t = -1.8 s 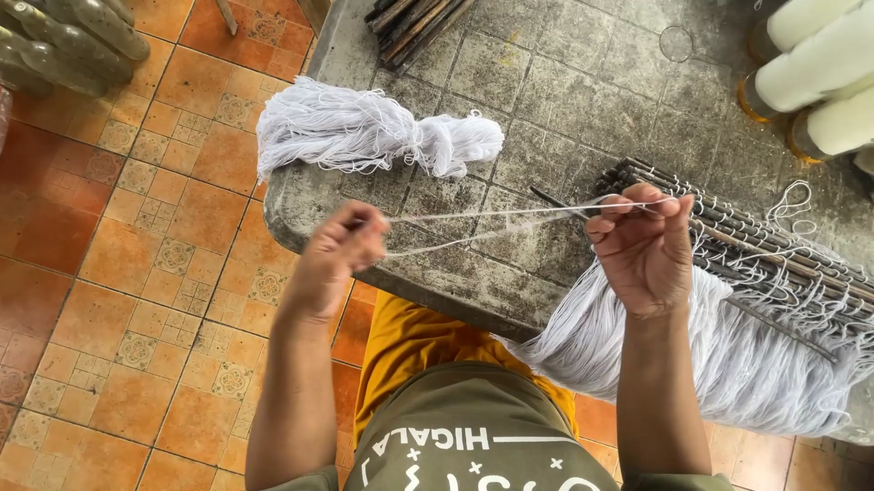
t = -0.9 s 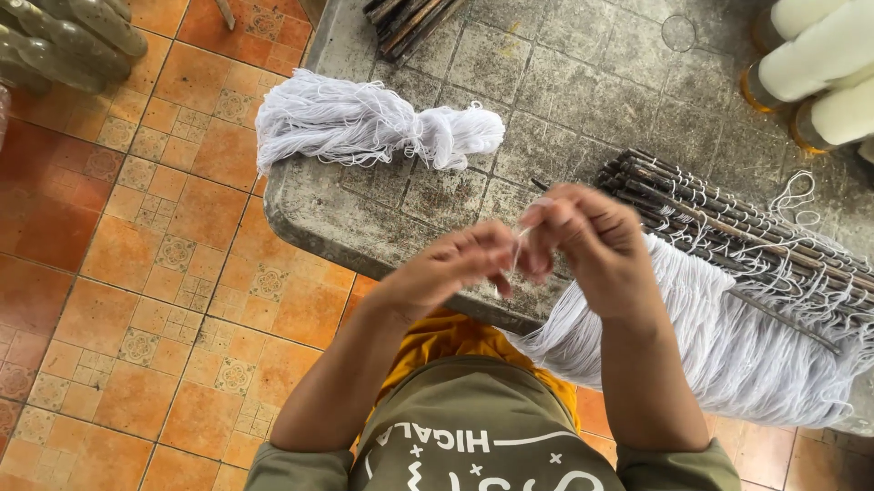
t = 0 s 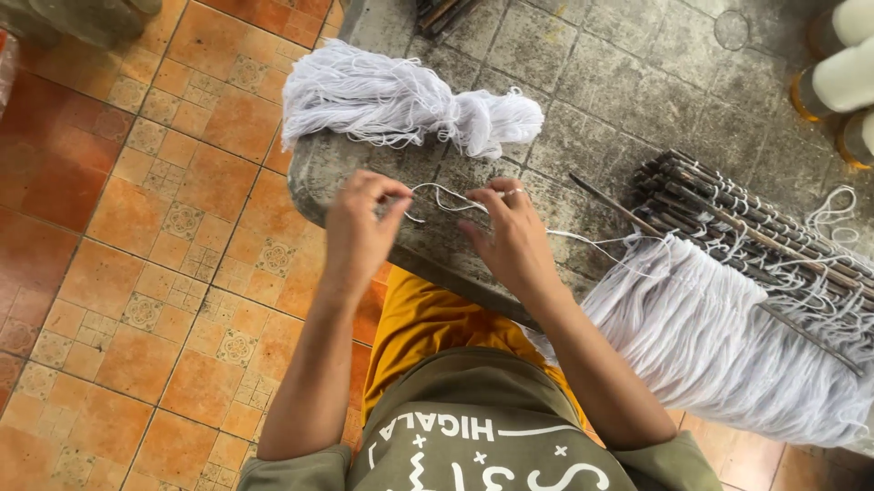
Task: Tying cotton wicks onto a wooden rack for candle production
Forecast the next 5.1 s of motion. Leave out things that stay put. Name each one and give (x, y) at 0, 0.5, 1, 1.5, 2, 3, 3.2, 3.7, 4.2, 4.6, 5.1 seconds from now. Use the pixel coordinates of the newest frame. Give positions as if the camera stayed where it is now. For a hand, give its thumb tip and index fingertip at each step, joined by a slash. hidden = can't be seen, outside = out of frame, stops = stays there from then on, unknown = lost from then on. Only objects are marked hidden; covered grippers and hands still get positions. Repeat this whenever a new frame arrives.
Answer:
white cotton wick strand: (481, 209) (491, 220) (471, 218) (485, 238) (497, 240) (558, 221) (493, 225) (527, 242) (527, 230) (526, 230) (527, 281)
left hand: (407, 205)/(407, 199) (433, 226)/(430, 221) (433, 245)/(419, 242) (461, 262)/(463, 254) (491, 241)/(492, 236) (372, 187)/(386, 204) (375, 168)/(371, 183) (519, 230)/(515, 235) (499, 235)/(501, 239) (511, 232)/(520, 221) (556, 265)/(545, 258)
right hand: (463, 223)/(472, 196) (512, 230)/(528, 230) (466, 296)/(467, 266) (490, 249)/(507, 239) (490, 252)/(508, 241) (807, 258)/(862, 247) (616, 295)/(613, 295) (525, 253)/(526, 227) (538, 214)/(539, 218) (539, 215)/(539, 216) (552, 289)/(557, 276)

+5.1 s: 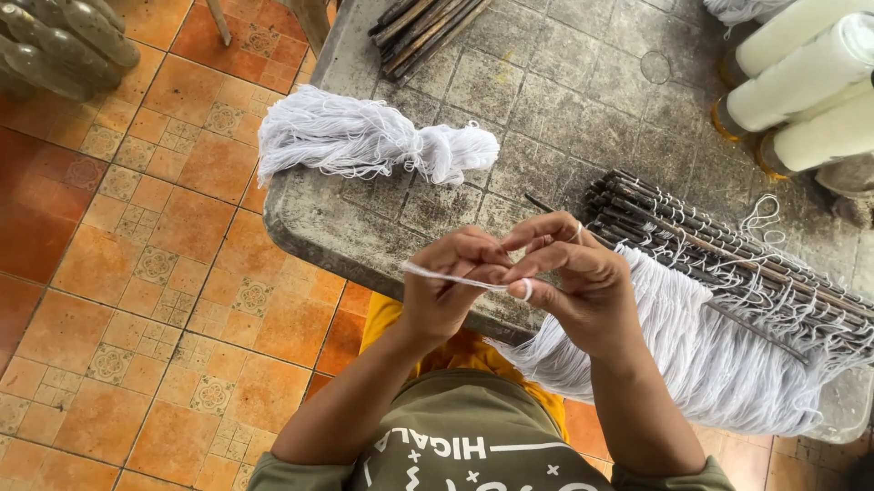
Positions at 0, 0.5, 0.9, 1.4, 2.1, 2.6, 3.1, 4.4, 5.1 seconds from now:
white cotton wick strand: (485, 285) (482, 266) (528, 245) (522, 240) (528, 236) (515, 244) (504, 239) (502, 270) (536, 241)
left hand: (510, 270)/(500, 265) (522, 271)/(519, 262) (536, 256)/(524, 247) (516, 233)/(506, 239) (525, 236)/(520, 240) (511, 234)/(501, 228) (481, 223)/(480, 214) (507, 250)/(502, 254) (516, 269)/(517, 302)
right hand: (505, 289)/(508, 278) (531, 234)/(533, 235) (534, 226)/(544, 221) (534, 246)/(537, 217) (543, 230)/(547, 214) (524, 228)/(500, 244) (516, 239)/(509, 243) (495, 277)/(518, 300) (580, 216)/(546, 198)

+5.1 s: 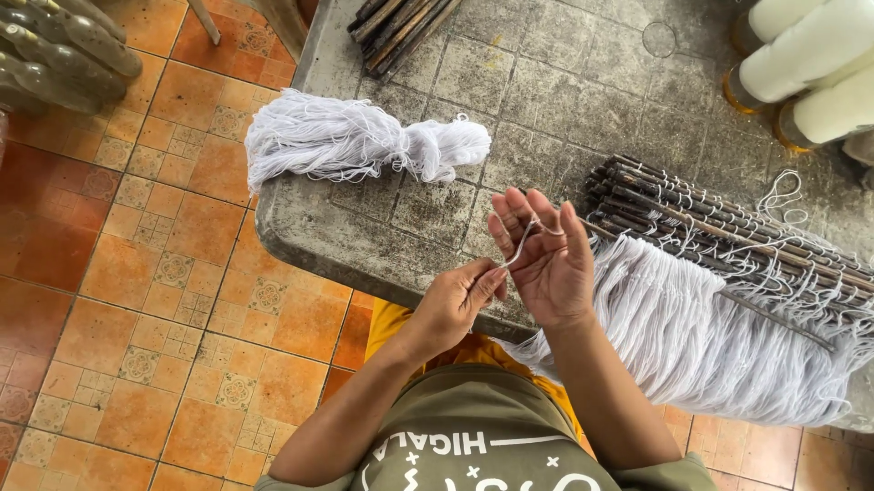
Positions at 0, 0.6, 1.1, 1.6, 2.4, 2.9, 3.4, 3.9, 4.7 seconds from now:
knotted bundle of white cotton wicks: (367, 140) (367, 140) (351, 166) (348, 178) (351, 179) (352, 174) (360, 151) stops
white cotton wick strand: (524, 239) (497, 252) (491, 269) (474, 272) (444, 290) (452, 286) (508, 418) (621, 452) (520, 307)
white cotton wick strand: hidden hidden hidden hidden hidden (410, 209) (545, 339) (587, 373) (516, 256)
left hand: (504, 270)/(507, 304) (435, 255)/(436, 263) (393, 214)/(407, 179) (388, 226)/(400, 193) (381, 229)/(396, 192) (392, 221)/(402, 194) (398, 169)/(406, 147) (461, 248)/(495, 231) (493, 256)/(505, 278)
right hand: (571, 209)/(534, 193) (591, 207)/(558, 181) (574, 219)/(550, 206) (456, 186)/(469, 189) (405, 213)/(416, 202) (421, 220)/(427, 221) (630, 440)/(675, 422) outside (531, 250)/(525, 235)

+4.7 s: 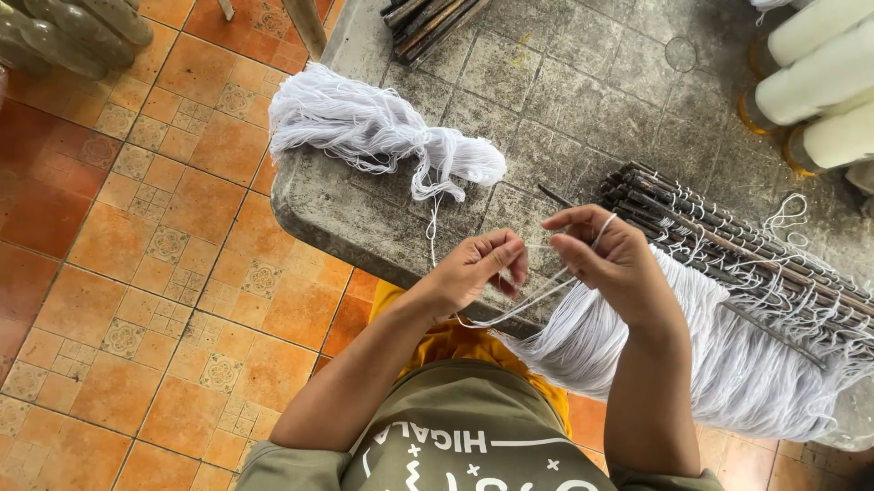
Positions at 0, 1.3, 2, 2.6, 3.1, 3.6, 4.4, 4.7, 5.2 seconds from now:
white cotton wick strand: (539, 296) (557, 256) (524, 249) (537, 246) (531, 239) (522, 230) (812, 224) (806, 224) (537, 236)
white cotton wick strand: (539, 245) (544, 239) (504, 236) (510, 236) (510, 245) (501, 238) (601, 201) (535, 207) (508, 234)
left hand: (517, 244)/(525, 267) (454, 211)/(447, 237) (463, 227)/(465, 226) (488, 235)/(475, 230) (510, 233)/(499, 236) (497, 215)/(500, 223) (416, 216)/(433, 224) (371, 178)/(368, 180) (507, 241)/(501, 249)
right hand: (556, 241)/(550, 226) (671, 233)/(679, 230) (547, 248)/(551, 246) (546, 242)/(553, 235) (517, 255)/(516, 252) (499, 256)/(502, 250) (810, 192)/(787, 243) (770, 203)/(775, 233) (504, 253)/(505, 242)

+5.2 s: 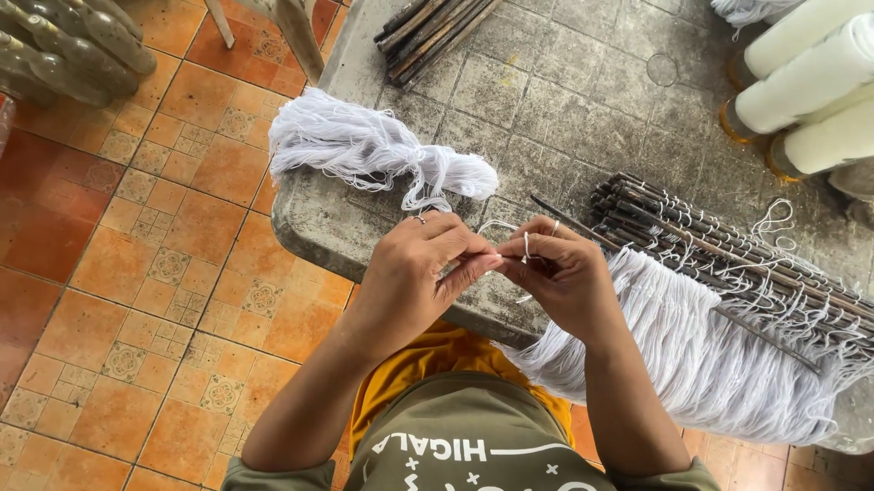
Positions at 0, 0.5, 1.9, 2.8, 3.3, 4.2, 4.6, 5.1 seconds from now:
white cotton wick strand: (526, 247) (534, 227) (570, 265) (545, 275) (569, 240) (551, 241) (555, 233) (548, 240)
white cotton wick strand: (497, 245) (490, 248) (481, 288) (545, 230) (543, 250) (515, 251) (526, 265) (522, 271)
left hand: (495, 252)/(490, 260) (458, 243)/(466, 252) (523, 279)/(529, 268) (452, 230)/(427, 204) (539, 240)/(534, 243) (497, 228)/(496, 235) (527, 241)/(519, 248) (518, 244)/(510, 255)
right hand: (495, 264)/(496, 254) (504, 232)/(508, 236) (529, 286)/(534, 274) (595, 230)/(589, 229) (544, 255)/(543, 253) (544, 250)/(530, 263) (522, 261)/(517, 240) (509, 264)/(513, 256)

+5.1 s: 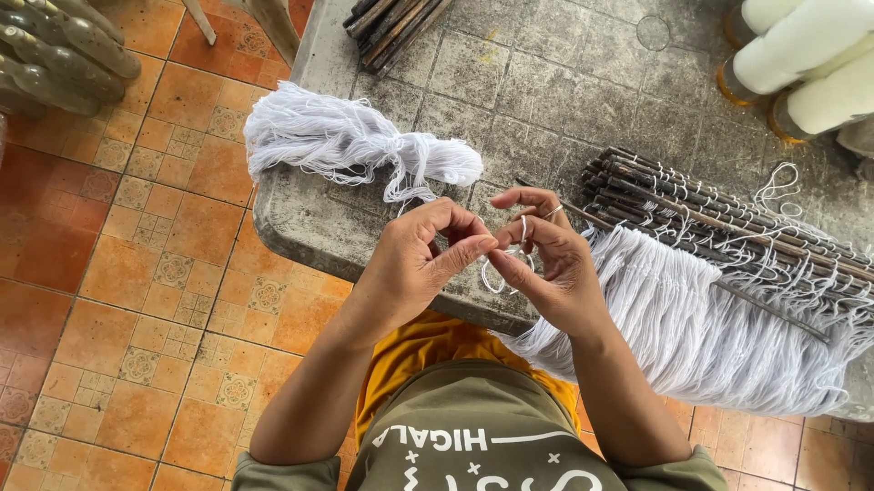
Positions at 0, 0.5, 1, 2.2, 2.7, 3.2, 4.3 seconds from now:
white cotton wick strand: (524, 229) (518, 235) (531, 232) hidden (557, 241) stops
white cotton wick strand: (498, 265) (501, 260) (496, 256) hidden (545, 248) stops
left hand: (489, 237)/(484, 248) (493, 267)/(491, 270) (492, 240)/(489, 247) (397, 241)/(391, 261) (433, 183)/(448, 175) (430, 189)/(440, 178) (442, 185)/(445, 176)
right hand: (485, 257)/(490, 248) (500, 237)/(503, 248) (513, 257)/(507, 260) unknown

